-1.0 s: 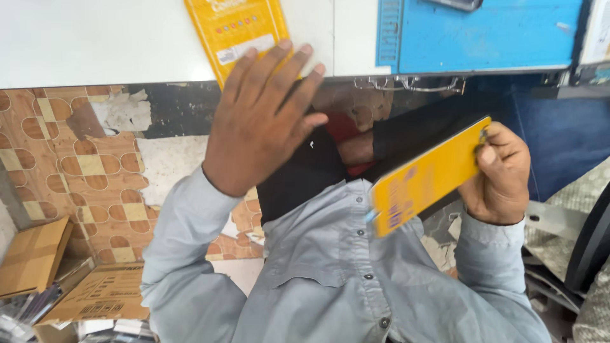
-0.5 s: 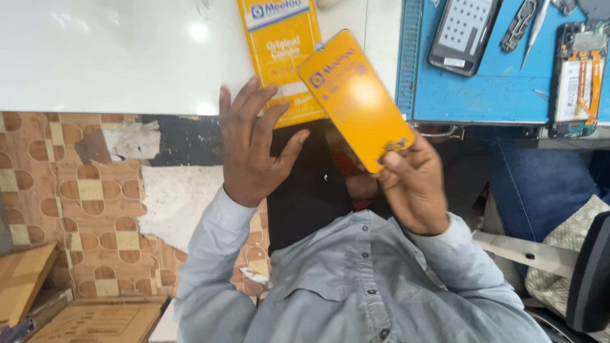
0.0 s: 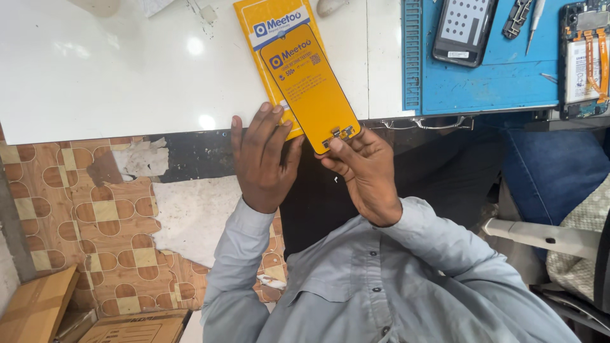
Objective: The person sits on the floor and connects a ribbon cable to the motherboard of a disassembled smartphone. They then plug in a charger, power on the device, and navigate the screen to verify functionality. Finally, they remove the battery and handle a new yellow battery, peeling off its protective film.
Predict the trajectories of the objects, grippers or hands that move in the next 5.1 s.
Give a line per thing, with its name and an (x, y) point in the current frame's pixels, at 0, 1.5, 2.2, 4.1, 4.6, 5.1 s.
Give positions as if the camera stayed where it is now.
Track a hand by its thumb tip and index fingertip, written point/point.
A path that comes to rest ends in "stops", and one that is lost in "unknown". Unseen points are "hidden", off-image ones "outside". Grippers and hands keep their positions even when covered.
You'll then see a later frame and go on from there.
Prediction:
left hand: (298, 136)/(288, 122) (484, 248)/(482, 244) outside (388, 188)/(376, 191) (381, 188)/(368, 191) (390, 191)/(381, 191)
right hand: (337, 140)/(332, 129) (396, 193)/(382, 191) (425, 198)/(409, 200) unknown

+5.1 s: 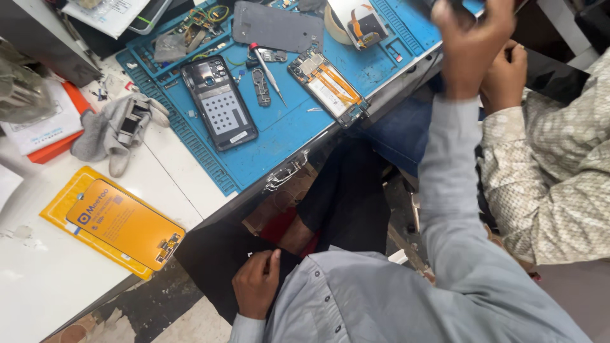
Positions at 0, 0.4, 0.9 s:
black tape dispenser: (450, 10) (289, 148) (296, 133)
left hand: (277, 249)/(271, 254) (313, 212)/(294, 195) (308, 163)/(299, 121)
right hand: outside (308, 172)/(322, 140) (309, 164)/(325, 137)

